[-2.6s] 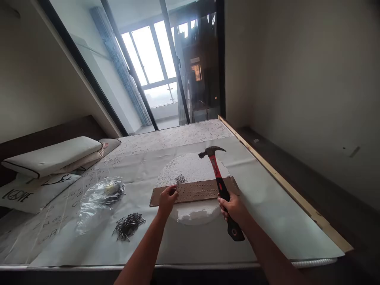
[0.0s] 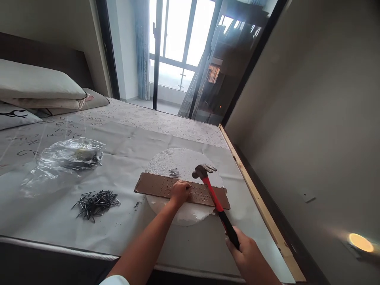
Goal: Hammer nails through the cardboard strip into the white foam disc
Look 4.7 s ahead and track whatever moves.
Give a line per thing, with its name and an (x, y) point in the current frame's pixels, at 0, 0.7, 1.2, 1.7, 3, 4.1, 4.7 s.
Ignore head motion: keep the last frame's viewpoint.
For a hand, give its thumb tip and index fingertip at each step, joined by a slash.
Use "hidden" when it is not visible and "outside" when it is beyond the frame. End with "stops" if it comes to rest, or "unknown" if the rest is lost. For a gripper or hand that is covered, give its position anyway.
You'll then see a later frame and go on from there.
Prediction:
red and black claw hammer: (219, 208) (215, 205) (225, 204) (225, 205) (227, 206) (219, 207) (222, 210)
small metal nail: hidden hidden hidden hidden (193, 179) (196, 184) (193, 188)
left hand: (190, 188)/(192, 190) (168, 173)/(172, 169) unknown
right hand: (225, 240)/(223, 240) (218, 232)/(218, 236) (223, 228)/(221, 228) (224, 231)/(221, 230) (226, 230)/(224, 229) (222, 235)/(219, 234) (232, 238)/(228, 238)

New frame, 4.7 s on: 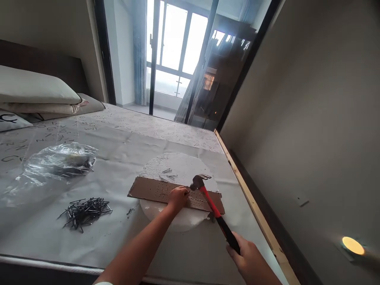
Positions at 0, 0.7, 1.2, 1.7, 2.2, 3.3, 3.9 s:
left hand: (189, 192)/(190, 195) (189, 193)/(190, 196) (182, 189)/(187, 184) (175, 182)/(180, 182) (155, 174)/(155, 178) (192, 188)/(194, 190) (194, 189)/(195, 190)
right hand: (227, 243)/(223, 243) (222, 242)/(222, 247) (223, 241)/(221, 242) (213, 241)/(212, 244) (215, 244)/(214, 245) (220, 247)/(218, 247) (218, 245)/(215, 246)

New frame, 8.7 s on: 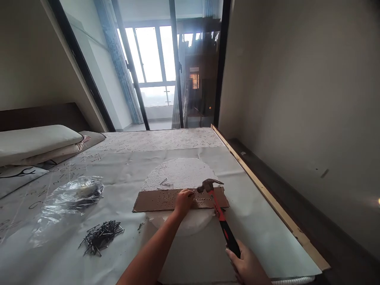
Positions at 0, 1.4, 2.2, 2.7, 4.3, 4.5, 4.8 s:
red and black claw hammer: (221, 217) (219, 216) (212, 214) (219, 217) hidden (223, 216) (220, 216)
left hand: (194, 195)/(196, 195) (193, 199)/(196, 201) (184, 193)/(189, 191) unknown
right hand: (225, 248)/(224, 246) (228, 245)/(227, 244) (217, 243)/(217, 243) (221, 246)/(224, 249) unknown

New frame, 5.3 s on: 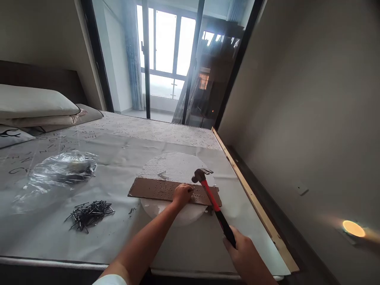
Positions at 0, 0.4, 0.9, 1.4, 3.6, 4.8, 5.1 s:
red and black claw hammer: (217, 209) (219, 206) (215, 217) (213, 213) hidden (219, 212) (216, 217)
left hand: (192, 191)/(194, 192) (192, 191)/(194, 192) (191, 192)/(193, 194) (181, 182)/(185, 178) (195, 189)/(197, 188) (193, 193)/(195, 195) (189, 189)/(194, 185)

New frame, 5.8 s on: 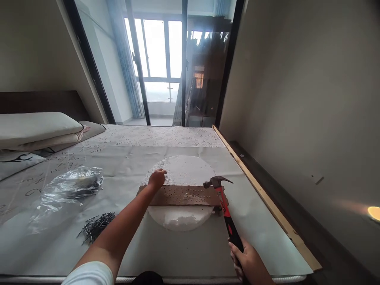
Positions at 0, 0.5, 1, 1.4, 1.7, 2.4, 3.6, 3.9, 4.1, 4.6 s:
red and black claw hammer: (227, 214) (227, 215) (231, 213) (232, 215) (232, 214) (227, 214) (226, 213) (233, 207) (223, 217) (228, 211)
small metal nail: hidden hidden (175, 170) (200, 186) (201, 189) (202, 190) (201, 191) (200, 191) hidden hidden
left hand: (164, 176)/(169, 175) (162, 178)/(163, 180) (174, 173)/(175, 175) (199, 188)/(201, 189) (201, 190)/(203, 191) (201, 192)/(203, 193) (200, 193)/(202, 197) (198, 192)/(202, 193) (190, 188)/(196, 184) (163, 178)/(165, 179)
right hand: (228, 241)/(228, 243) (228, 242)/(230, 246) (232, 241)/(232, 242) (233, 243)/(233, 245) (234, 243)/(235, 246) (235, 244)/(232, 239) (236, 242)/(233, 241) (239, 236)/(238, 238) (236, 245)/(233, 243) (227, 239)/(229, 241)

